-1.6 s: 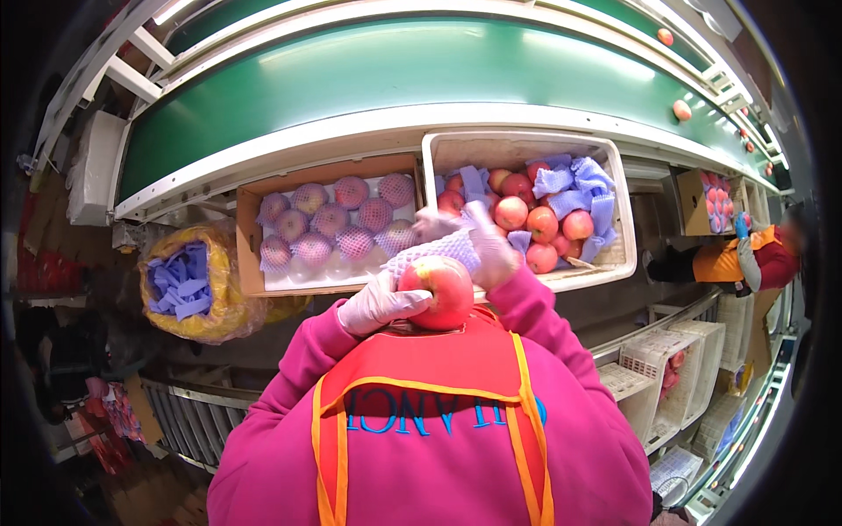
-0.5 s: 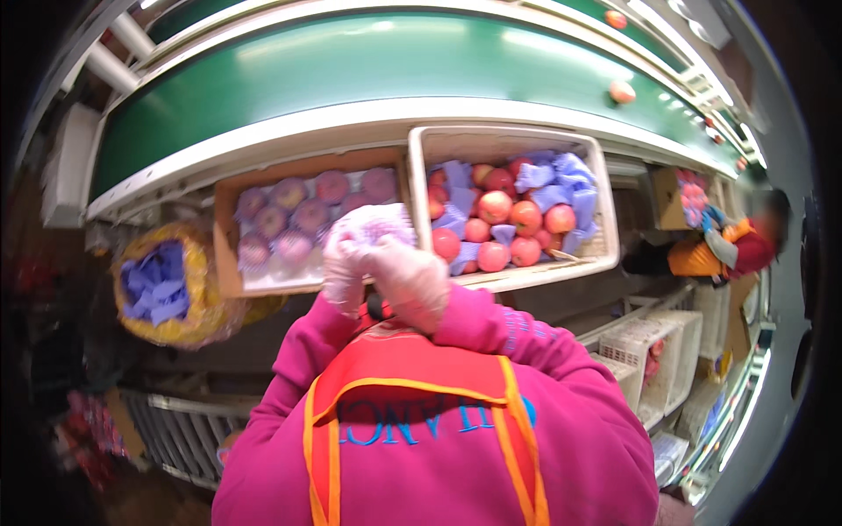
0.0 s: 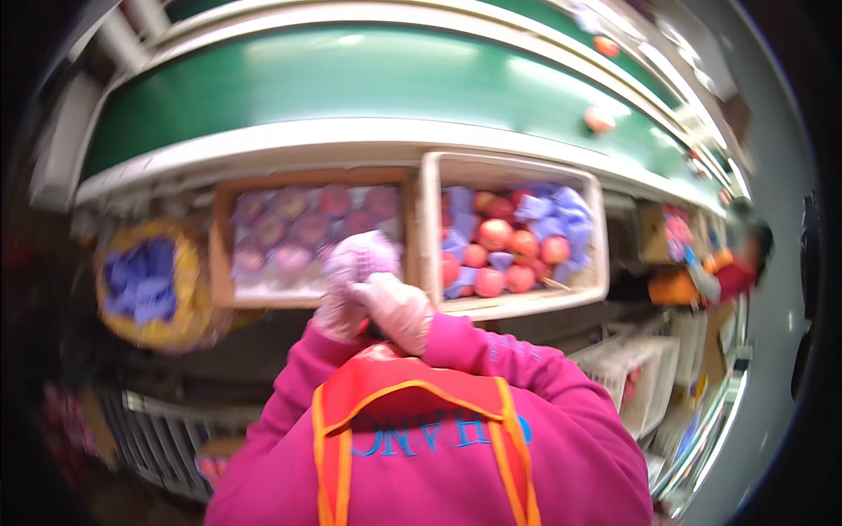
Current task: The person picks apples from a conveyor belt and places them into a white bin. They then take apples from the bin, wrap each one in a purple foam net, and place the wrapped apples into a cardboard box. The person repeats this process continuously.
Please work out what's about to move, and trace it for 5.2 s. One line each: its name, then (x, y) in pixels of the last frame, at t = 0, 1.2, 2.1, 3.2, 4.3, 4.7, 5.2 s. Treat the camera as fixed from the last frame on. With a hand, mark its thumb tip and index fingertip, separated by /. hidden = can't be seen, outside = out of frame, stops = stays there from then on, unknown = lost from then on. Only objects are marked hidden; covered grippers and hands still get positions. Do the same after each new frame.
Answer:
red apple: (364, 264) (274, 285) stops
purple foam net: (364, 262) (274, 285) stops
red apple: (599, 120) (599, 120) (599, 120) (599, 120) (345, 282) (389, 329) (375, 272)
purple foam net: hidden (468, 278) (470, 241) (309, 232) (377, 257) (415, 306) (374, 266)
left hand: (346, 260)/(368, 245) (270, 276)/(256, 276) (479, 231)/(479, 199) (283, 224)/(305, 220) (306, 288)/(355, 263) (371, 336)/(409, 296) (382, 270)/(386, 245)
right hand: (365, 305)/(351, 290) (478, 258)/(477, 253) (478, 210)/(479, 175) (254, 188)/(259, 182) (364, 228)/(326, 241) (416, 276)/(388, 283) (379, 312)/(357, 296)

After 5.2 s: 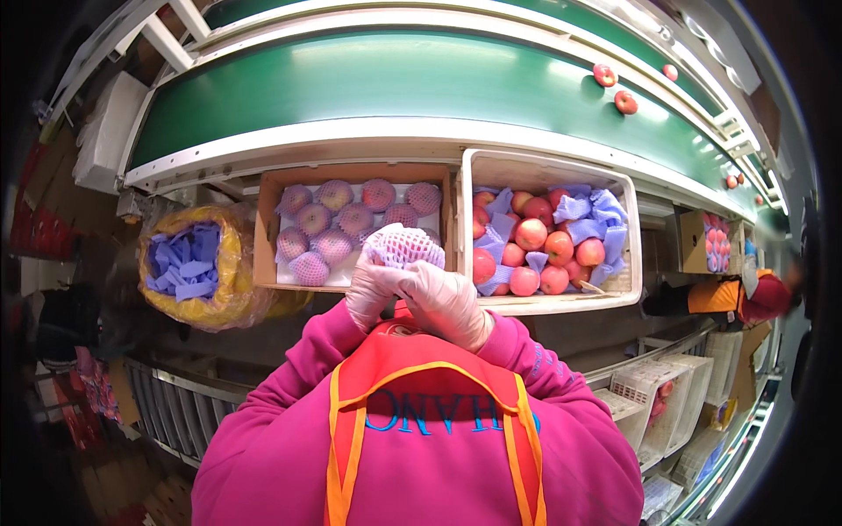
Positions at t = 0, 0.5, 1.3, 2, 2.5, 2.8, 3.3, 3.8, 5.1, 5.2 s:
red apple: (403, 255) (365, 269) (352, 278) (351, 270) stops
purple foam net: (403, 250) (370, 273) (351, 280) (351, 270) stops
red apple: (605, 76) (605, 76) (605, 76) (605, 76) (605, 76) (605, 76) (322, 44) (340, 123) (453, 287) (450, 282)
red apple: (625, 103) (625, 103) (625, 103) (625, 103) (625, 103) (625, 103) (353, 95) (442, 148) (559, 200) (559, 200)
purple foam net: hidden hidden (490, 242) (444, 253) (412, 185) (314, 95) (298, 35) (374, 107) (466, 281) (474, 277)
left hand: (411, 255)/(417, 233) (375, 271)/(379, 258) (351, 279)/(335, 275) (442, 217)/(445, 214) (393, 187)/(415, 180) (307, 100)/(310, 88) (332, 42)/(306, 23) (300, 88)/(353, 98) (395, 268)/(436, 262) (407, 258)/(452, 257)
right hand: (405, 294)/(384, 276) (392, 334)/(384, 328) (492, 242)/(495, 242) (452, 221)/(453, 211) (402, 200)/(401, 193) (378, 95)/(378, 96) (349, 74)/(351, 83) (459, 118)/(425, 121) (545, 222)/(549, 208) (559, 200)/(565, 187)

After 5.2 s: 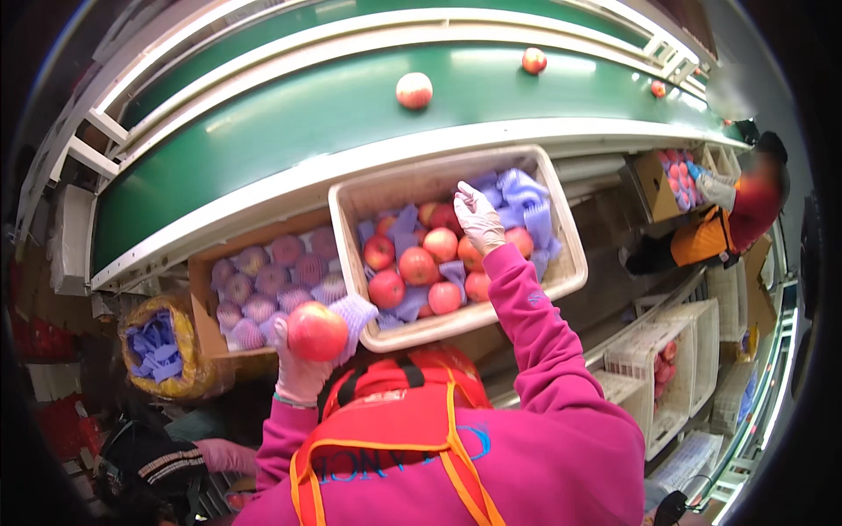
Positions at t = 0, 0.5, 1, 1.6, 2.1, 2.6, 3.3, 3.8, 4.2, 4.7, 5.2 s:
red apple: (317, 331) (281, 333) (273, 304) (287, 295) (283, 305) (249, 313) (306, 298) (402, 312) (420, 329) (432, 338) (454, 338)
purple foam net: (353, 317) (297, 301) (290, 274) (322, 274) (305, 277) (251, 277) (330, 274) (359, 312) (368, 330) (375, 335) (277, 206)
red apple: (414, 91) (359, 103) (360, 205) (414, 263) (405, 291) (409, 297) (414, 307) stops
red apple: (533, 60) (533, 60) (533, 60) (533, 60) (533, 60) (335, 102) (426, 279) (448, 267) stops
left hand: (271, 319)/(330, 303) (226, 315)/(276, 305) (222, 279)/(273, 274) (241, 267)/(293, 268) (231, 281)/(278, 275) (197, 295)/(243, 284) (259, 282)/(308, 276) (345, 297)/(384, 293) (343, 326)/(373, 310) (364, 340)/(382, 319) (309, 209)/(290, 184)
right hand: (454, 200)/(460, 183) (351, 115)/(379, 72) (372, 195)/(363, 194) (431, 242)/(386, 271) (408, 272)/(423, 279) (276, 107)/(302, 69) (405, 294)/(422, 248) (424, 332)/(402, 285) (460, 309)/(398, 325) (470, 330)/(420, 325) (484, 335)/(450, 319)

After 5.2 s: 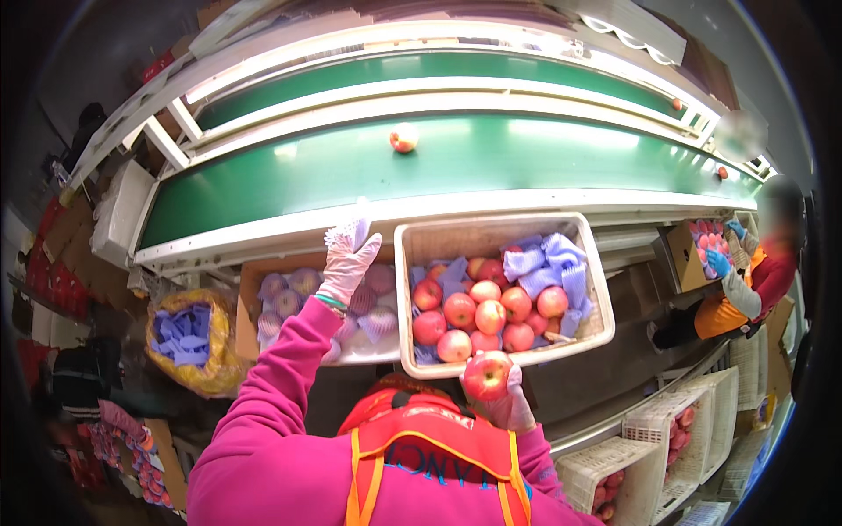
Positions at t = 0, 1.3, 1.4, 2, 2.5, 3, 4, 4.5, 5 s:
red apple: (488, 376) (513, 318) (516, 319) (514, 336) stops
purple foam net: (350, 231) (467, 309) (471, 323) (438, 365) (485, 385) (425, 363) (417, 369) (383, 384) (327, 350)
red apple: (403, 139) (440, 290) (445, 305) (481, 368) (465, 407) (425, 384) (411, 375) (385, 386) (326, 350)
left hand: (379, 240)/(365, 215) (420, 265)/(458, 289) (421, 278)/(460, 301) (463, 375)/(471, 354) (446, 391)/(472, 381) (427, 368)/(432, 355) (400, 357)/(418, 345) (381, 373)/(398, 365) (338, 353)/(345, 345)
right hand: (518, 370)/(488, 356) (504, 314)/(519, 313) (504, 315)/(530, 313) (484, 362)/(466, 343) (452, 381)/(430, 379) (453, 364)/(462, 368) (427, 349)/(434, 354) (393, 417)/(393, 415) (386, 371)/(382, 371)

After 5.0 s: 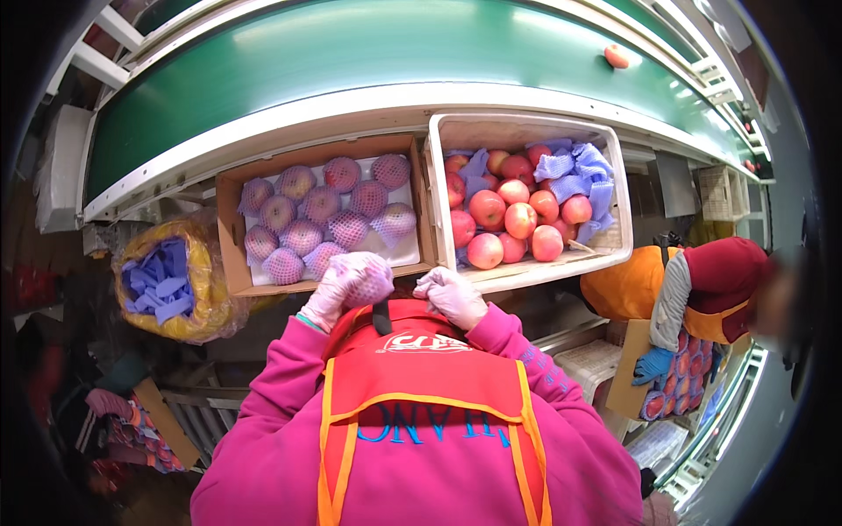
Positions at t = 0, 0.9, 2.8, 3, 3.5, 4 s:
purple foam net: (364, 277) (365, 257) (370, 247) stops
red apple: (364, 277) (365, 257) (370, 247) stops
red apple: (616, 57) (616, 57) (616, 57) (312, 18) (252, 98) (283, 209)
purple foam net: hidden hidden (303, 103) (304, 121) (230, 132) (326, 185)
left hand: (368, 273)/(370, 260) (367, 250)/(354, 256) (282, 100)/(301, 88) (287, 127)/(298, 108) (229, 130)/(252, 112) (247, 202)/(306, 185)
right hand: (425, 286)/(419, 286) (532, 216)/(529, 212) (295, 107)/(300, 104) (289, 39)/(308, 20) (245, 130)/(251, 60) (321, 173)/(289, 194)

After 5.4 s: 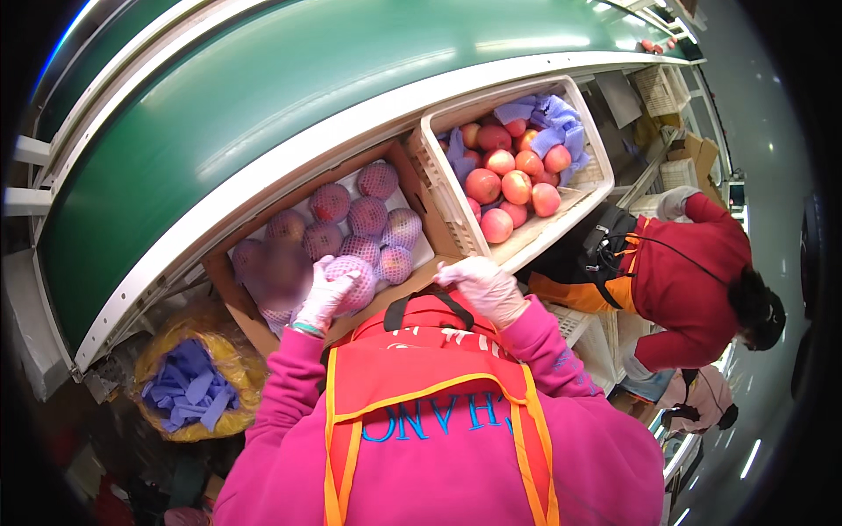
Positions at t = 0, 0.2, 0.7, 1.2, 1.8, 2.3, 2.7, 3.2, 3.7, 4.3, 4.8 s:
red apple: (349, 283) (398, 267) (427, 254) stops
purple foam net: (349, 283) (398, 267) (427, 254) stops
left hand: (356, 271)/(344, 256) (401, 256)/(405, 253) (434, 234)/(411, 254) (420, 248)/(394, 248) (409, 255)/(401, 246) (399, 231)/(405, 209) (400, 219)/(402, 209) (391, 271)/(392, 268) (381, 265)/(379, 267) (350, 255)/(350, 248) unknown
right hand: (449, 279)/(441, 278) (483, 264)/(477, 261) (509, 275)/(505, 274) (465, 251)/(457, 250) (406, 250)/(409, 247) (423, 270)/(413, 252) (418, 272)/(412, 254) (425, 290)/(430, 288) (434, 287)/(445, 288) (416, 277)/(425, 275) (438, 273)/(439, 267)

